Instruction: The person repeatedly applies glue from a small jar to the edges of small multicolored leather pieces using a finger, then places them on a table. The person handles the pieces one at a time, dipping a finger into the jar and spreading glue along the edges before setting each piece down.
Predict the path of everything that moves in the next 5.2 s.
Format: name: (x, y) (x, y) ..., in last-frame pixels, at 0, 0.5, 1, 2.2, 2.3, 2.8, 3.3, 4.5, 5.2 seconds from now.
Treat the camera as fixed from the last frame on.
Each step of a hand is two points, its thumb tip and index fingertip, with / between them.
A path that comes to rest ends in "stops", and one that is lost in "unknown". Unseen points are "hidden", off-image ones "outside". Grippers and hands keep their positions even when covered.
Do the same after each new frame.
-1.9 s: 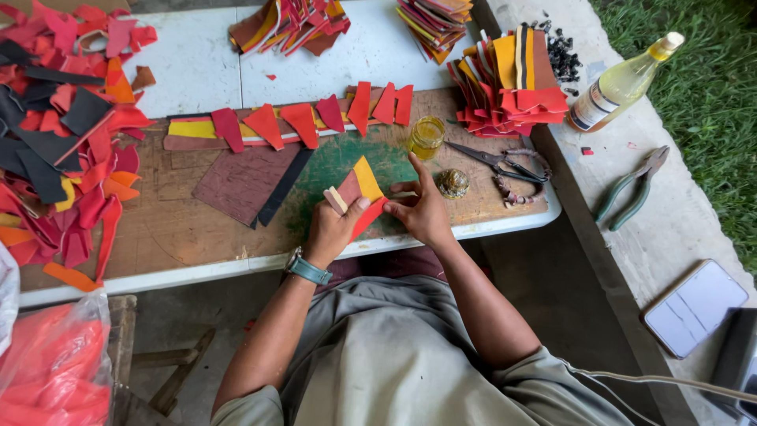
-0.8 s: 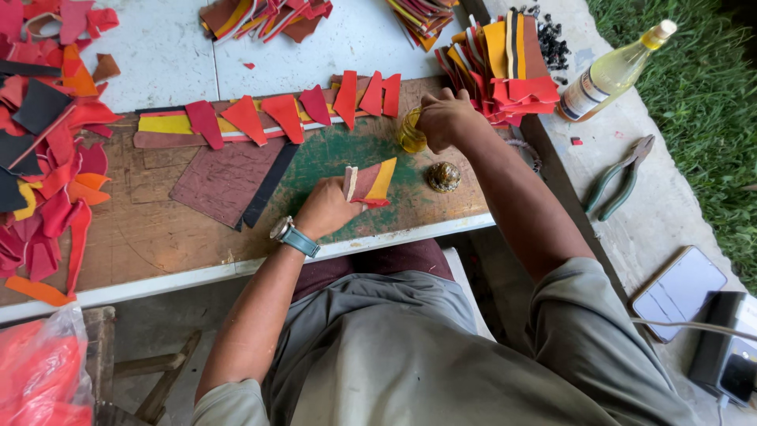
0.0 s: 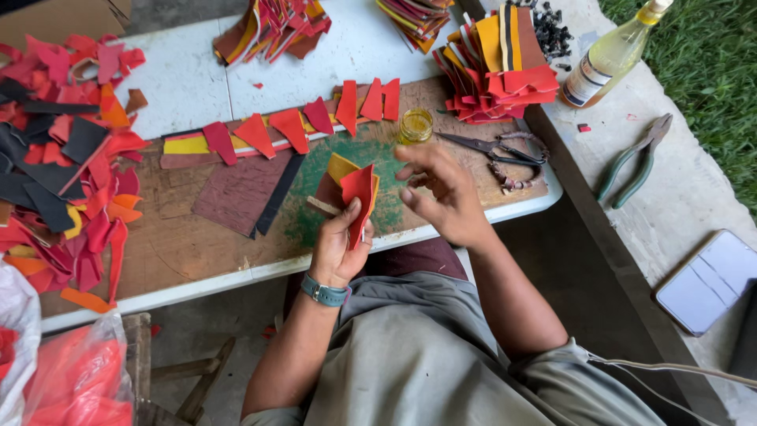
brown and yellow leather piece with orange-red flap: (348, 192) (352, 200) (328, 194) (351, 197) (351, 198) (353, 201) (327, 205) (349, 198) (348, 201)
left hand: (355, 202)/(353, 185) (357, 210)/(361, 193) (337, 204)/(337, 189) (350, 209)/(354, 194) (351, 210)/(352, 190) (357, 213)/(355, 189) (331, 212)/(337, 193) (352, 209)/(352, 190) (349, 209)/(348, 187)
right hand: (406, 197)/(403, 151) (407, 215)/(395, 173) (422, 172)/(416, 140) (408, 227)/(393, 184) (409, 226)/(398, 182) (403, 252)/(392, 204) (453, 151)/(420, 125) (403, 251)/(384, 210) (404, 224)/(388, 174)

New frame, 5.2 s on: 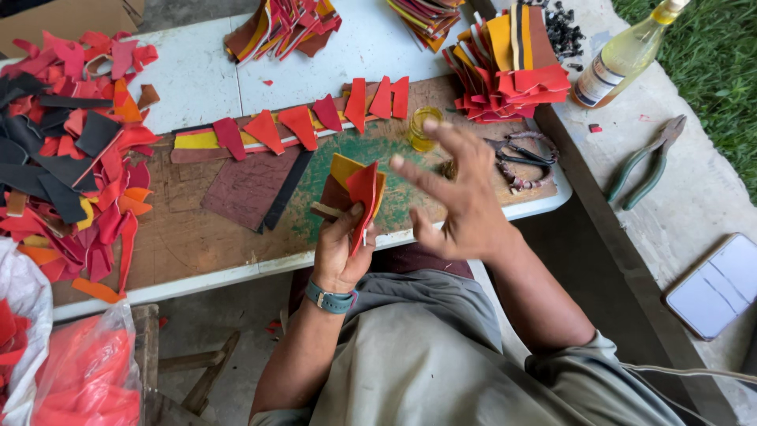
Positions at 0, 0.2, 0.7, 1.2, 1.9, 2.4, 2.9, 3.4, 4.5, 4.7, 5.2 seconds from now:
brown and yellow leather piece with orange-red flap: (352, 195) (351, 191) (346, 197) (329, 191) (332, 190) (349, 186) (346, 190) (340, 188) (334, 178) (332, 180) (328, 180)
left hand: (353, 203)/(353, 182) (353, 203)/(353, 183) (350, 206)/(349, 182) (335, 203)/(332, 181) (338, 206)/(334, 183) (358, 203)/(356, 181) (352, 207)/(348, 179) (346, 200)/(344, 178) (354, 204)/(348, 182) (352, 205)/(343, 182) (351, 202)/(340, 181)
right hand: (408, 216)/(392, 166) (408, 224)/(393, 181) (397, 254)/(381, 211) (451, 151)/(431, 113) (463, 140)/(433, 119) (410, 248)/(389, 208) (397, 228)/(384, 182) (387, 261)/(385, 224) (376, 238)/(380, 200) (380, 245)/(385, 211) (374, 245)/(381, 220)

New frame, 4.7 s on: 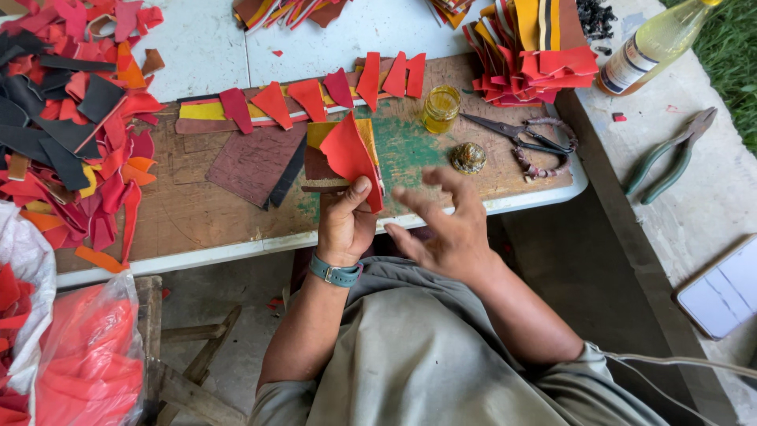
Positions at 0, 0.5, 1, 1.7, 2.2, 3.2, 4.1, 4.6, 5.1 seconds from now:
brown and yellow leather piece with orange-red flap: (343, 156) (339, 156) (343, 161) (355, 159) (358, 159) (366, 170) (313, 161) (173, 116) (190, 125)
left hand: (363, 183)/(355, 158) (362, 180)/(351, 158) (359, 188)/(356, 173) (366, 185)/(361, 160) (365, 192)/(363, 168) (360, 203)/(362, 168) (325, 187)/(324, 167) (196, 129)/(179, 116) (210, 143)/(196, 159)
right hand: (390, 225)/(398, 190) (384, 226)/(393, 199) (470, 126)/(439, 104) (429, 234)/(399, 195) (425, 215)/(395, 188) (422, 215)/(403, 183) (417, 254)/(411, 201) (442, 220)/(466, 158) (436, 214)/(454, 158)

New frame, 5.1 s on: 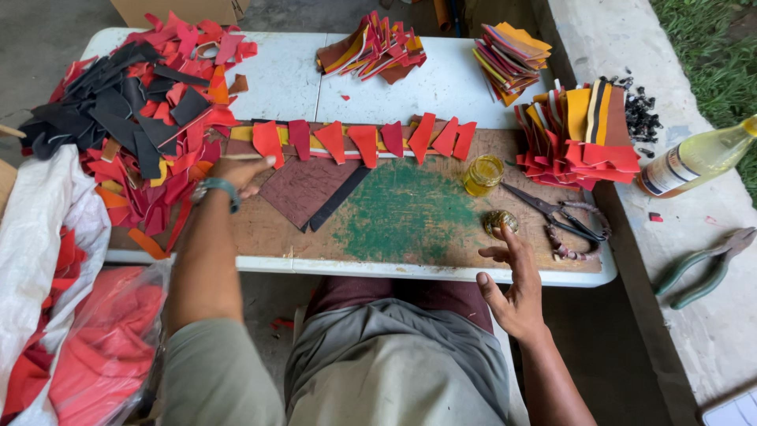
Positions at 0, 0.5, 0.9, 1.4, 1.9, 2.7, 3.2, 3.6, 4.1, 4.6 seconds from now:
brown, yellow and white leather piece with crimson flap: hidden (344, 54) (346, 49) (319, 15) (391, 190) (458, 242) (456, 246) (440, 264) (427, 219) (426, 239)
left hand: (272, 163)/(254, 174) (352, 68)/(330, 55) (384, 39)/(358, 26) (315, 16)/(314, 20) (388, 166)/(391, 165) (447, 224)/(442, 222) (444, 231)/(437, 223) (447, 240)/(442, 231) (456, 273)/(444, 251) (441, 257)/(441, 240)
right hand: (479, 275)/(508, 225) (467, 252)/(494, 212) (466, 252)/(489, 214) (466, 254)/(488, 219) (436, 198)/(477, 144) (489, 238)/(536, 193) (483, 240)/(520, 203) (468, 256)/(511, 202) (471, 234)/(496, 195) (443, 260)/(478, 201)

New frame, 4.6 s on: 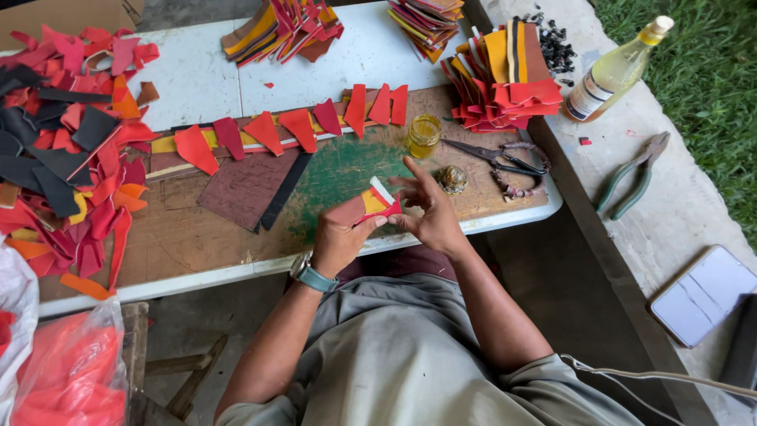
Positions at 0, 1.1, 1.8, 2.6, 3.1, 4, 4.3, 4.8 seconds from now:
brown, yellow and white leather piece with crimson flap: (367, 206) (387, 199) (387, 188) (378, 189) (410, 205) (335, 187) (326, 187) (338, 187)
left hand: (384, 220)/(381, 204) (403, 228)/(373, 179) (392, 228)/(387, 197) (383, 225)/(369, 208) (397, 215)/(395, 207) (350, 197)/(347, 180) (346, 191)/(344, 180) (369, 196)/(357, 174)
right hand: (388, 223)/(408, 160) (400, 218)/(406, 161) (395, 216)/(409, 161) (388, 222)/(402, 163) (408, 219)/(410, 164) (460, 147)/(442, 142) (460, 157)/(432, 135) (381, 200)/(406, 125)

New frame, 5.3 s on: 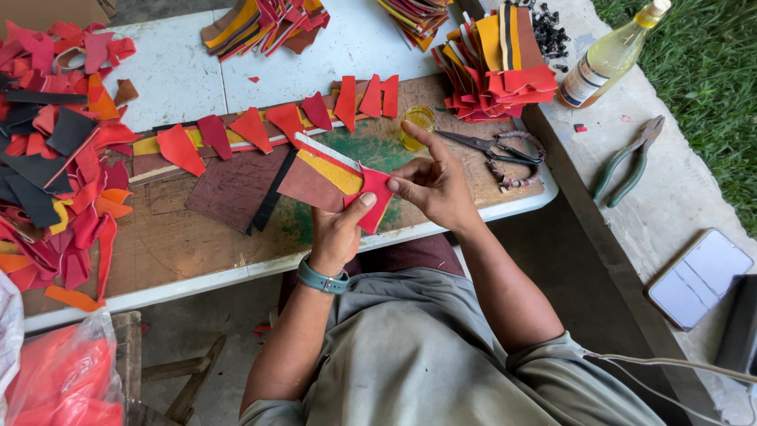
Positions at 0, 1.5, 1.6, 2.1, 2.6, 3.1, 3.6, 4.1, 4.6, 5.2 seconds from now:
brown, yellow and white leather piece with crimson flap: (335, 182) (328, 177) (328, 180) (336, 184) (344, 190) (338, 189) (335, 189) (316, 190) (321, 187) (342, 181)
left hand: (369, 198)/(354, 170) (361, 183)/(351, 165) (358, 184)/(354, 169) (356, 185)/(349, 169) (364, 197)/(363, 178) (359, 192)/(354, 180) (350, 190)/(346, 178) (337, 190)/(331, 177) (340, 187)/(335, 174) (359, 182)/(357, 167)
right hand: (390, 186)/(407, 125) (380, 180)/(403, 133) (389, 180)/(401, 133) (395, 203)/(401, 164) (392, 195)/(392, 151) (393, 224)/(393, 187) (383, 229)/(381, 193) (447, 146)/(413, 126) (464, 141)/(425, 126) (412, 213)/(400, 167)

